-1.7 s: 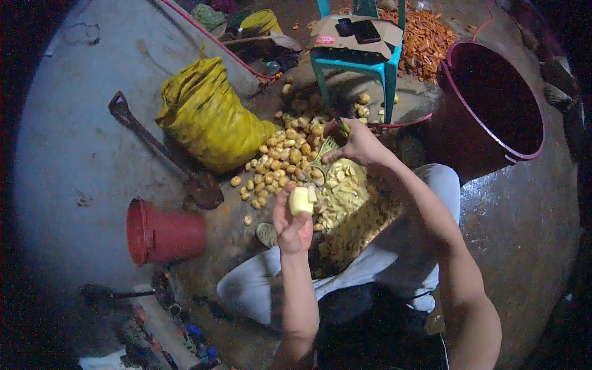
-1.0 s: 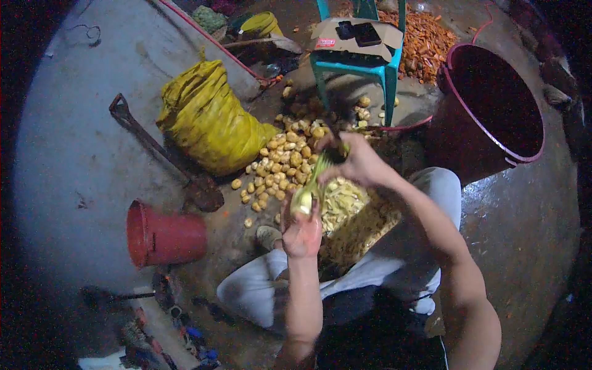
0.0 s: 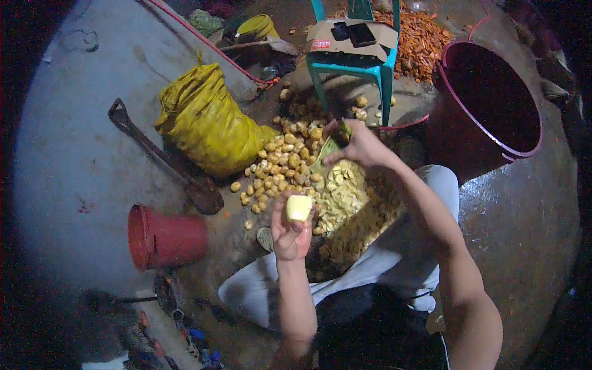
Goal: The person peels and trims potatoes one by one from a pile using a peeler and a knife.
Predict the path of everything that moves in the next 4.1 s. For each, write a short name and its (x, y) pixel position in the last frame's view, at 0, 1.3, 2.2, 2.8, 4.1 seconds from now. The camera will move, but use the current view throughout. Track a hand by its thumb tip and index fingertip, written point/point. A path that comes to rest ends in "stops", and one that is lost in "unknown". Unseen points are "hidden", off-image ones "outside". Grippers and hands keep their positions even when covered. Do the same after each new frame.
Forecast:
small pale peeled potato: (298, 207) (279, 201) (306, 206) (309, 211) (304, 209)
green Y-shaped peeler: (323, 158) (319, 160) (312, 181) (319, 170) (314, 185)
small green-handled knife: (344, 127) (345, 126) (334, 136) (338, 125) (332, 140)
left hand: (301, 222)/(291, 192) (275, 210)/(274, 191) (306, 219)/(293, 197) (315, 222)/(301, 201) (301, 223)/(292, 200)
right hand: (325, 163)/(328, 138) (325, 159)/(331, 135) (314, 177)/(313, 145) (320, 160)/(323, 136) (313, 180)/(311, 151)

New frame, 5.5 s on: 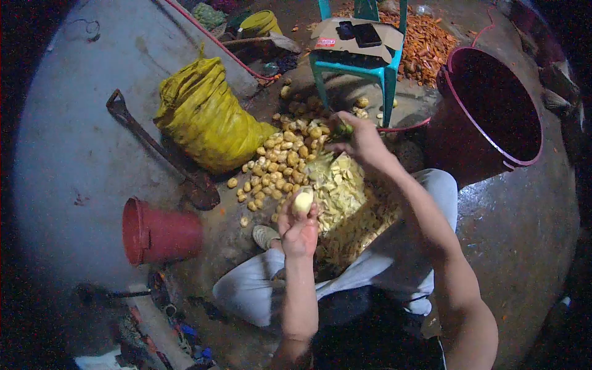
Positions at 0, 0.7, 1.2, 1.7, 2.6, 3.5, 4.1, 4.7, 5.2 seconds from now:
small pale peeled potato: (302, 202) (316, 246) (323, 172) hidden hidden hidden hidden hidden hidden
oval yellow potato: hidden hidden hidden hidden (294, 175) (303, 155) (300, 177) (286, 190) (281, 197)
green Y-shaped peeler: (326, 155) (348, 167) (386, 182) hidden hidden hidden hidden (315, 217) (324, 205)
small green-handled knife: (342, 126) (353, 136) (374, 141) (378, 139) (338, 167) (338, 167) (310, 179) (302, 196) (310, 180)
left hand: (301, 212)/(297, 193) (310, 239)/(314, 240) (337, 175)/(333, 177) (334, 156)/(333, 156) (294, 174)/(289, 175) (301, 155)/(304, 153) (308, 183)/(293, 171) (273, 199)/(271, 192) (266, 202)/(275, 188)
right hand: (327, 149)/(335, 126) (362, 145)/(347, 128) (383, 153)/(385, 153) (390, 148)/(390, 147) (354, 171)/(351, 161) (352, 167)/(352, 165) (327, 174)/(325, 170) (317, 194)/(307, 185) (325, 184)/(326, 179)

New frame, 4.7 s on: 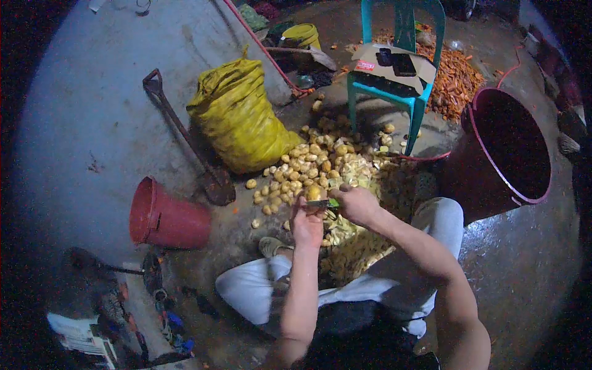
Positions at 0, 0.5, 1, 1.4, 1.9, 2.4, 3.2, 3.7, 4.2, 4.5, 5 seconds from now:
oval yellow potato: (314, 195) (310, 201) (313, 203) (319, 206) (322, 210) (312, 212) (313, 211) (321, 214) (310, 207) (314, 207) (313, 213)
green Y-shaped peeler: (337, 225) (345, 216) (341, 220) (337, 224) (341, 228) (341, 225) (333, 227) hidden hidden hidden (340, 228)
small green-handled knife: (327, 203) (336, 190) (328, 210) (333, 202) (335, 203) (338, 200) (331, 211) (337, 204) (328, 214) (329, 211) (334, 209)
left hand: (301, 201)/(300, 194) (296, 203)/(305, 191) (319, 215)/(309, 192) (325, 218)/(312, 197) (327, 224)/(312, 197) (317, 226)/(302, 199) (322, 225)/(305, 201) (328, 228)/(311, 201) (319, 222)/(298, 196) (324, 220)/(304, 199) (320, 225)/(302, 200)
right hand: (342, 204)/(334, 194) (350, 196)/(351, 192) (344, 211)/(334, 199) (343, 207)/(341, 198) (345, 213)/(344, 203) (346, 212)/(342, 201) (341, 216)/(336, 201) (344, 213)/(343, 202) (344, 214)/(335, 203) (346, 207)/(340, 198) (346, 217)/(346, 208)

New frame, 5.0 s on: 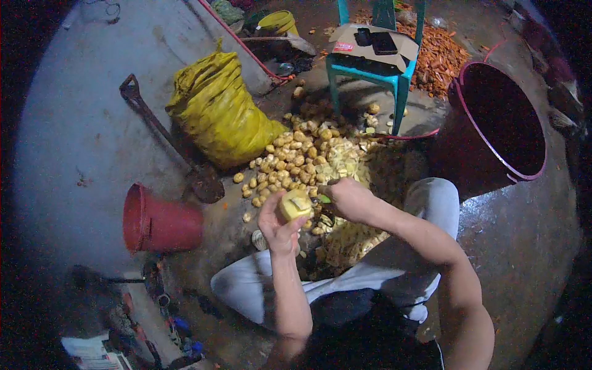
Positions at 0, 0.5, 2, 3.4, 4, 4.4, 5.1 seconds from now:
small green-handled knife: (319, 198) (316, 204) (313, 209) (318, 196) (315, 205) (320, 193) (313, 209)
right hand: (332, 205)/(332, 196) (330, 209)/(319, 193) (328, 205)/(314, 193) (328, 205)/(320, 189) (325, 212)/(314, 197) (330, 201)/(323, 192) (328, 205)/(315, 195)

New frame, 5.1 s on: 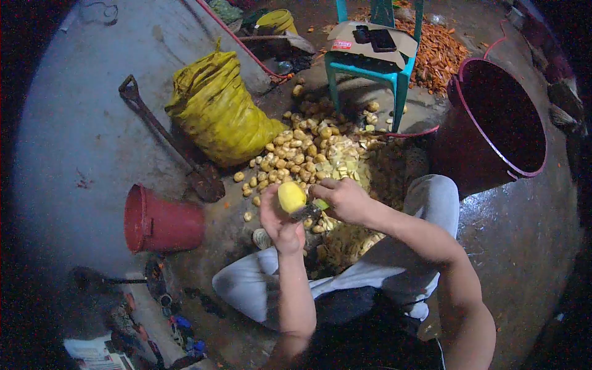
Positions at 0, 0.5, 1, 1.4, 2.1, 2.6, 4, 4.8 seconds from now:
oval yellow potato: (291, 197) (297, 200) (291, 202) (309, 207) (310, 208) (304, 203) (304, 213) (379, 223)
green Y-shaped peeler: hidden (323, 218) (337, 192) (323, 194) (323, 186) (326, 176) (334, 159) (367, 152)
small green-handled knife: (313, 207) (320, 191) (348, 145) (337, 157) (344, 150) (350, 140) (360, 131) (404, 114)
left hand: (301, 215)/(277, 186) (306, 214)/(285, 183) (293, 218)/(280, 190) (315, 223)/(303, 195) (309, 224)/(303, 194) (299, 220)/(302, 194) (302, 230)/(303, 194) (328, 210)/(327, 205)
right hand: (328, 203)/(314, 193) (331, 203)/(327, 191) (334, 180)/(332, 165) (328, 190)/(325, 167) (331, 183)/(332, 157) (332, 178)/(333, 152) (337, 160)/(343, 138) (380, 137)/(383, 116)

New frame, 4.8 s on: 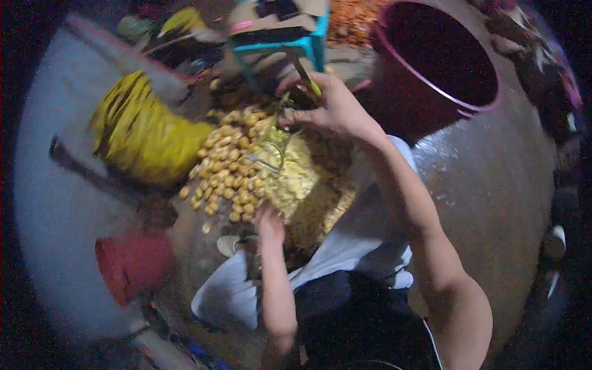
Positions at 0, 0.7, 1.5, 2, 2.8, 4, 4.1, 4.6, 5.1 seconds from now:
oval yellow potato: (330, 199) (373, 188) (398, 152) (221, 194) (236, 196) (232, 193) (234, 198) (241, 207) (233, 188)
green Y-shaped peeler: (275, 142) (376, 203) (407, 183) (294, 232) (252, 192) (283, 156) (276, 167) (275, 150) (289, 157)
small green-handled knife: (309, 81) (388, 189) (413, 153) (291, 171) (269, 145) (317, 129) (306, 132) (308, 111) (299, 146)
left hand: (270, 205)/(267, 200) (300, 209)/(300, 204) (279, 183)/(273, 172) (199, 205)/(220, 184) (236, 216)/(234, 179) (227, 202)/(229, 178) (237, 206)/(231, 182) (237, 219)/(244, 193) (227, 198)/(230, 178)
right hand: (285, 119)/(283, 93) (384, 190)/(387, 189) (397, 158)/(395, 154) (271, 197)/(267, 168) (249, 187)/(252, 154) (283, 152)/(290, 130) (274, 162)/(281, 135) (279, 142)/(287, 120) (294, 163)/(287, 144)

